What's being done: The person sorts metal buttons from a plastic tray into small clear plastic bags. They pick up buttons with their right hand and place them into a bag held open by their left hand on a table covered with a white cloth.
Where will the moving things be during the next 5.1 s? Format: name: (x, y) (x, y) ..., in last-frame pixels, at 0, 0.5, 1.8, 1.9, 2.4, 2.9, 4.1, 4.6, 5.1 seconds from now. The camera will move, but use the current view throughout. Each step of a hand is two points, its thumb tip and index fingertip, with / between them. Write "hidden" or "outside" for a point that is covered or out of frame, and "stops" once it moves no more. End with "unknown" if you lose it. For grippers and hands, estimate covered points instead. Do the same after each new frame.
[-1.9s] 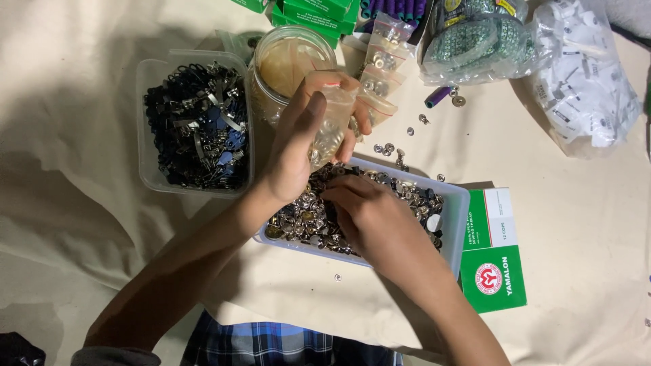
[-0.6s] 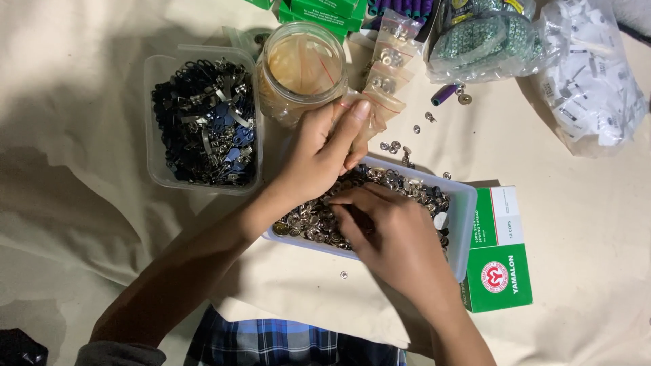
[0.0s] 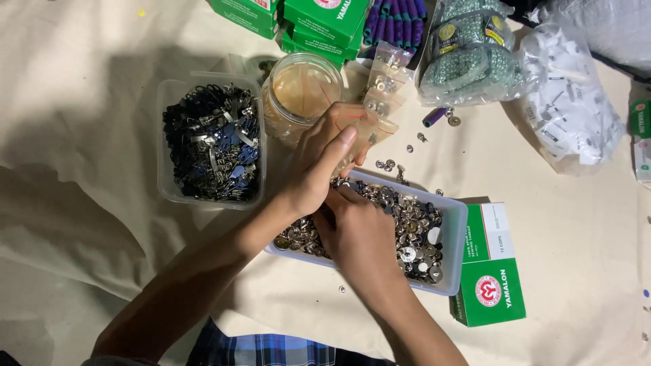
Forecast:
small clear plastic zip bag: (366, 137) (369, 135) (376, 169) (375, 168) (373, 154) (378, 164) (391, 181) (382, 177) (383, 178)
left hand: (346, 132)/(365, 112) (353, 129)/(379, 116) (398, 198)/(398, 155) (397, 193)/(403, 175) (378, 169)/(394, 146) (392, 177)/(403, 149) (388, 187)/(399, 174) stops
right hand: (320, 214)/(322, 207) (366, 212)/(365, 210) (386, 211)/(389, 207) (375, 221)/(386, 207) (375, 216)/(377, 208) (385, 204)/(382, 195) (417, 201)/(422, 223) (398, 209)/(384, 211) (379, 229)/(383, 201)

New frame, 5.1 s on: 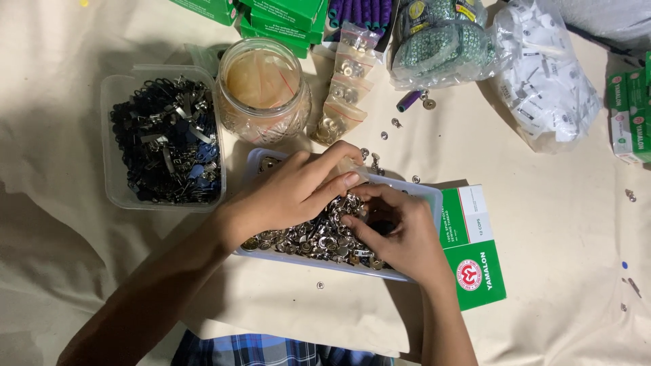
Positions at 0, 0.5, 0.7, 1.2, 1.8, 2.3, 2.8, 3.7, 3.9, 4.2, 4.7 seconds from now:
small clear plastic zip bag: (349, 170) (343, 181) (341, 185) (337, 184) (336, 174) (337, 170) (332, 160) (333, 211) (333, 208) (333, 220) (333, 209)
left hand: (352, 176)/(362, 164) (350, 204)/(373, 159) (344, 207)/(373, 168) (349, 195)/(373, 162) (349, 185)/(371, 152) (355, 178)/(370, 153) (340, 177)/(351, 150) (333, 216)/(355, 204) (336, 213)/(350, 203) (346, 251)/(362, 214) (348, 216)/(356, 208)
right hand: (350, 223)/(353, 193) (353, 221)/(356, 192) (360, 216)/(355, 194) (359, 203)/(348, 196) (363, 207)/(343, 206) (338, 232)/(332, 227) (361, 214)/(355, 204) (370, 230)/(363, 220) (387, 230)/(373, 213) (374, 267)/(377, 245) (365, 235)/(365, 206)

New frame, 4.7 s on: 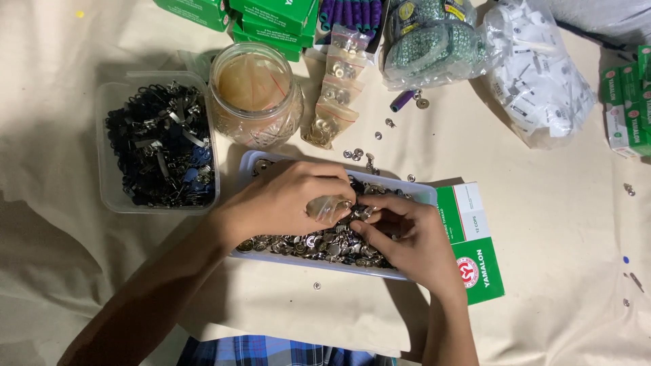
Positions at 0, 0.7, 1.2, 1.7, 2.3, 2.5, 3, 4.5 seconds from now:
small clear plastic zip bag: (327, 208) (326, 204) (330, 200) (325, 195) (328, 201) (326, 204) (325, 198) (328, 188)
left hand: (342, 215)/(350, 206) (342, 206)/(349, 199) (355, 222)/(357, 195) (357, 210)/(355, 182) (347, 208)/(345, 187) (341, 205)/(346, 193) (345, 198)/(345, 186) (348, 190)/(358, 185)
right hand: (360, 233)/(359, 204) (368, 222)/(360, 193) (389, 201)/(395, 189) (389, 201)/(383, 200) (377, 210)/(363, 188) (372, 215)/(359, 193) (370, 214)/(357, 200) (358, 217)/(357, 202)

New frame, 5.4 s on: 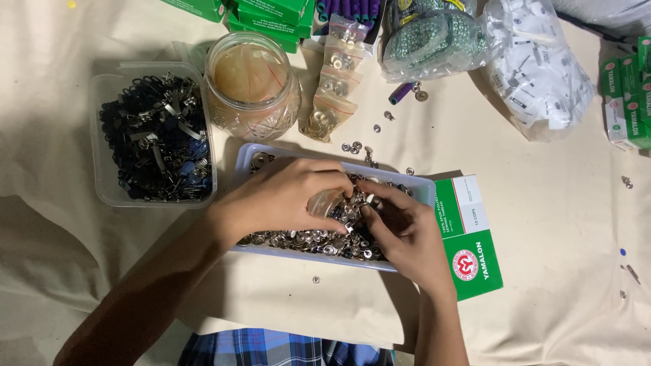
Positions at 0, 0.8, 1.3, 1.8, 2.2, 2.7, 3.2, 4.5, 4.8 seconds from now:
small clear plastic zip bag: (324, 203) (321, 193) (312, 175) (313, 177) (314, 177) (316, 177) (320, 207) (325, 182) (325, 196)
left hand: (348, 237)/(345, 196) (348, 195)/(351, 187) (350, 171)/(343, 167) (349, 173)/(340, 171) (349, 174)/(342, 171) (349, 180)/(344, 171) (343, 235)/(354, 198) (351, 203)/(351, 176) (351, 206)/(359, 184)
right hand: (371, 218)/(364, 190) (364, 220)/(360, 188) (307, 246)/(326, 187) (317, 225)/(320, 202) (324, 219)/(321, 200) (377, 203)/(365, 189) (387, 200)/(369, 199) (388, 236)/(379, 220) (387, 206)/(381, 205)

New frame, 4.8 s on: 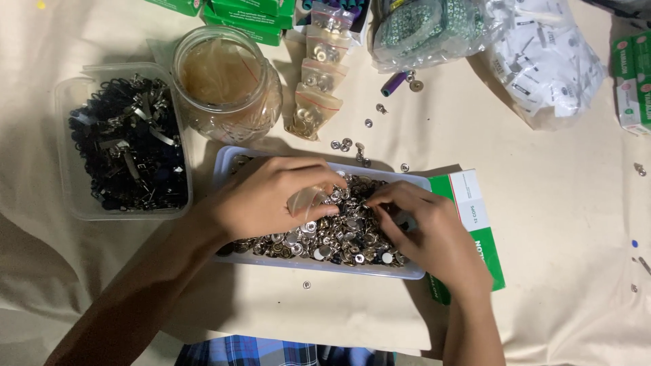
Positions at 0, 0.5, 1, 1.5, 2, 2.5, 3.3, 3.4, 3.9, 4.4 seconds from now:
small clear plastic zip bag: (308, 201) (307, 211) (306, 203) (297, 208) (300, 198) (303, 204) (299, 199) (296, 198) (306, 204) (304, 200)
left hand: (336, 212)/(345, 187) (322, 200)/(340, 202) (330, 198)/(340, 195) (336, 209)/(346, 208) (330, 194)/(337, 185) (324, 204)/(336, 197) (330, 206)/(336, 196) (331, 206)/(338, 194) (337, 222)/(350, 188) (336, 208)/(340, 188)
right hand: (375, 210)/(369, 209) (377, 237)/(367, 219) (377, 213)/(369, 211) (336, 227)/(346, 201) (321, 225)/(320, 207) (330, 215)/(327, 208) (337, 212)/(343, 199) (340, 213)/(346, 196) (369, 211)/(370, 209) (366, 216)/(361, 207)

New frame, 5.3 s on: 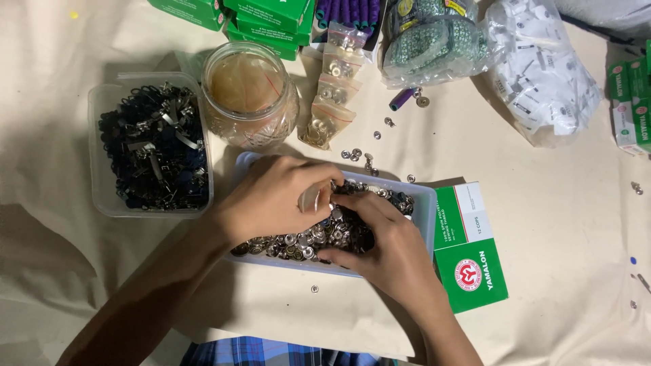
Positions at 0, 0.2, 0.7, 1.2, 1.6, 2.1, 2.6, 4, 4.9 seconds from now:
left hand: (326, 200)/(338, 186) (324, 206)/(334, 193) (338, 221)/(348, 198) (336, 207)/(346, 197) (342, 215)/(347, 197) (340, 198)/(341, 191) (334, 190)/(307, 198) (335, 210)/(342, 202) (344, 203)/(350, 189)
right hand: (319, 255)/(332, 200) (329, 236)/(329, 213) (356, 215)/(346, 198) (357, 220)/(352, 201) (363, 208)/(357, 189) (378, 209)/(357, 203) (337, 262)/(350, 222) (365, 217)/(357, 202) (338, 257)/(320, 239)

